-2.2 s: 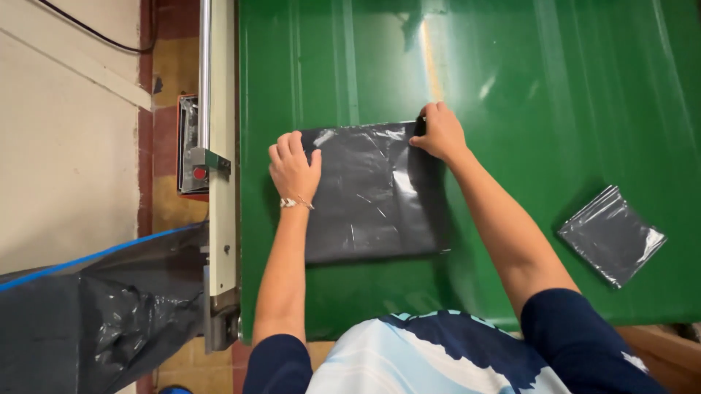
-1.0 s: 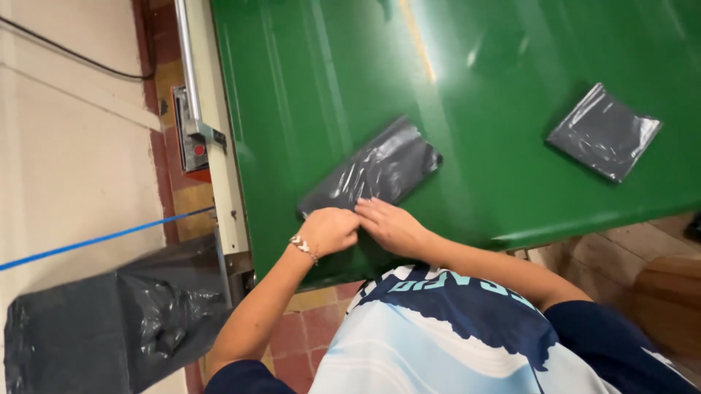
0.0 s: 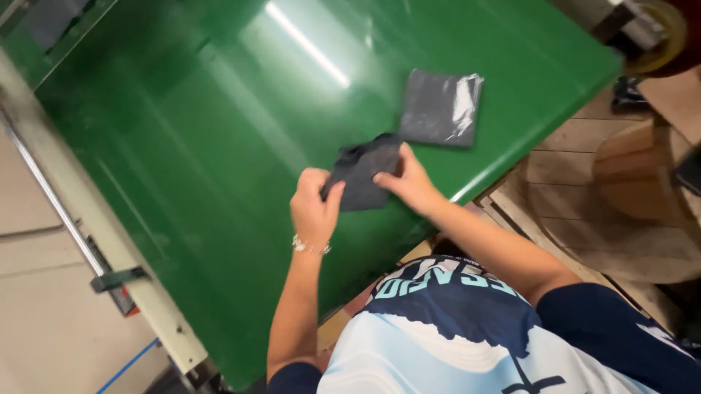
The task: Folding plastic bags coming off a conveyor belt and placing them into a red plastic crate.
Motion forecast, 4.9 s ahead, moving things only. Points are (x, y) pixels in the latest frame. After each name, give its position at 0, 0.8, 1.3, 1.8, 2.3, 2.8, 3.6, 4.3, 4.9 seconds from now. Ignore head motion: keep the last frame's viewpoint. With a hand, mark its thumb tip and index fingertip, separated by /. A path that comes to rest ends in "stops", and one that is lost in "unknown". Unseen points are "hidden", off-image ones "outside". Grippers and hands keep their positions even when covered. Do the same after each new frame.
black plastic bag: (363, 175) (457, 109) (624, 207) outside outside outside outside hidden hidden
left hand: (341, 180)/(327, 179) (440, 94)/(424, 93) (632, 194)/(626, 179) outside outside outside outside (575, 258)/(568, 241) (437, 282)/(426, 261)
right hand: (375, 178)/(383, 153) (467, 113)/(494, 64) (643, 203)/(648, 176) outside outside outside outside (596, 216)/(592, 203) (481, 173)/(481, 154)

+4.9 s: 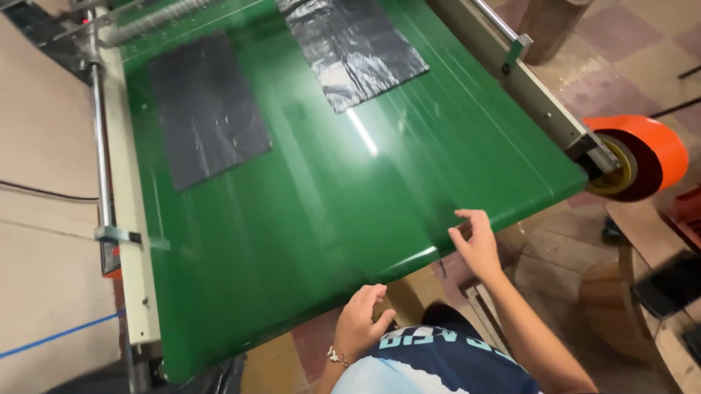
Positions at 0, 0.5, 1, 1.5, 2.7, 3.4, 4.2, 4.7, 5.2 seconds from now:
black plastic bag: (350, 44) (350, 44) (413, 130) (430, 114) (404, 128) (411, 144) (417, 147) (439, 157) (432, 151)
left hand: (391, 313)/(386, 291) (424, 289)/(424, 261) (447, 254)/(428, 231) (409, 227)/(409, 224) (354, 125)/(375, 130) (364, 165)/(347, 154) (394, 195)/(387, 199) (407, 145)/(404, 157) (410, 163)/(392, 149)
right hand: (454, 230)/(457, 214) (486, 181)/(513, 167) (485, 175)/(502, 171) (536, 185)/(505, 164) (418, 99)/(417, 90) (453, 155)/(454, 146) (413, 201)/(398, 168) (454, 172)/(446, 172) (448, 187)/(451, 181)

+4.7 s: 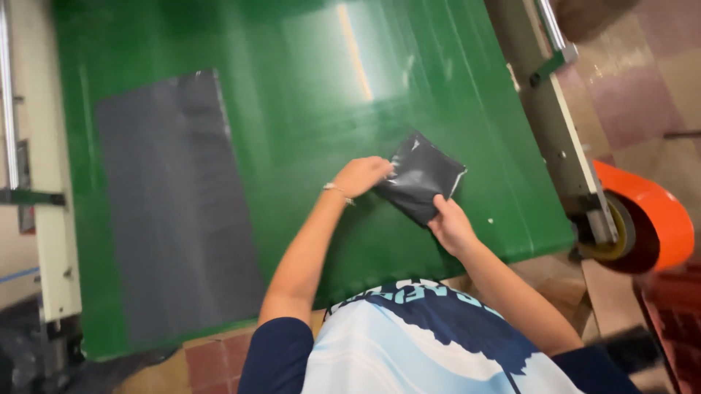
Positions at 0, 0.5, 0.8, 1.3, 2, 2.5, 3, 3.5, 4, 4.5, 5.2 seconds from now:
black plastic bag: (177, 206) (177, 206) (177, 206) (173, 212) (168, 215) (226, 190) (217, 188) (205, 223) (200, 225) (226, 251) (254, 224)
left hand: (387, 159)/(383, 167) (384, 185)/(369, 158) (286, 239)/(270, 219) (224, 300)/(218, 291) (104, 314)/(101, 314) (138, 154)/(135, 148) (142, 164)/(146, 163) (113, 213)/(119, 204) (142, 264)/(137, 259) (205, 254)/(211, 261) (215, 222)/(207, 214)
right hand: (435, 195)/(426, 192) (420, 224)/(425, 218) (294, 286)/(288, 272) (242, 288)/(213, 266) (257, 274)/(254, 272) (244, 137)/(248, 131) (230, 136)/(236, 126) (232, 240)/(219, 240) (233, 253)/(225, 248) (217, 293)/(201, 286) (265, 239)/(267, 235)

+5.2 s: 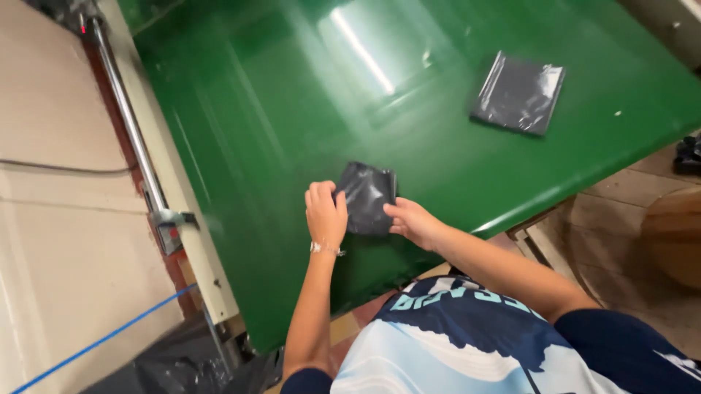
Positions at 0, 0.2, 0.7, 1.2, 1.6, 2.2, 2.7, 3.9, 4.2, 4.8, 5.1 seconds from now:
black plastic bag: (366, 199) (419, 179) (518, 90) (512, 97) (685, 131) outside outside hidden hidden hidden hidden
left hand: (343, 195)/(334, 190) (398, 183)/(391, 178) (492, 78)/(477, 81) (492, 85)/(479, 78) (661, 128)/(657, 115) outside outside outside outside outside outside
right hand: (385, 206)/(383, 204) (432, 191)/(441, 159) (544, 88)/(565, 54) (539, 92)/(557, 58) outside outside outside outside outside outside outside

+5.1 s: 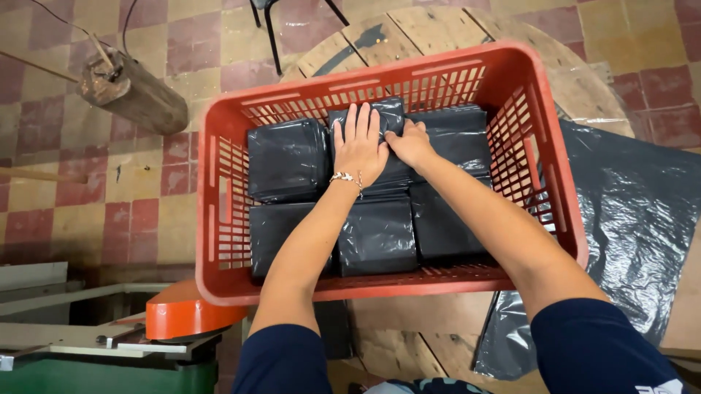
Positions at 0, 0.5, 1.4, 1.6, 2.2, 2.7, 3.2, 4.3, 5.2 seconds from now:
left hand: (384, 147)/(375, 113) (382, 149)/(362, 111) outside outside outside outside outside outside outside
right hand: (384, 136)/(403, 126) (387, 124)/(409, 108) outside outside outside outside outside outside outside

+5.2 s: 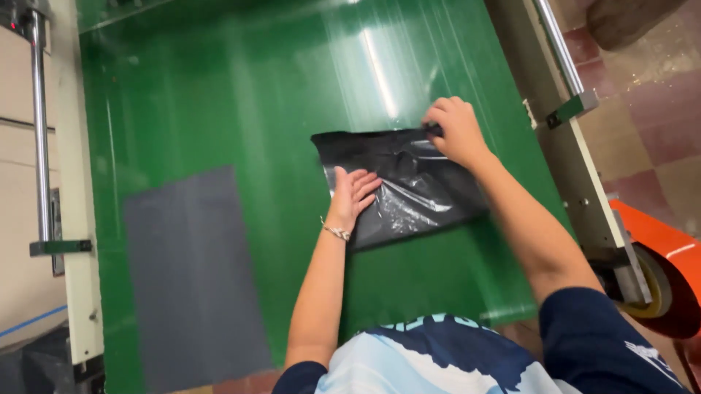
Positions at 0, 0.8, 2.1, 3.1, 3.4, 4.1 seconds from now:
black plastic bag: (401, 184) (404, 214) (422, 223) (407, 236) stops
black plastic bag: (197, 279) (197, 279) (197, 279) (175, 296) (161, 309) (212, 232)
left hand: (337, 169)/(367, 171) (410, 223)/(391, 189) (393, 214)/(383, 214) outside outside (149, 237)/(142, 224)
right hand: (430, 138)/(429, 127) (379, 217)/(383, 181) (470, 246)/(456, 238) outside/(216, 389) (221, 370)/(226, 359) (244, 221)/(251, 206)

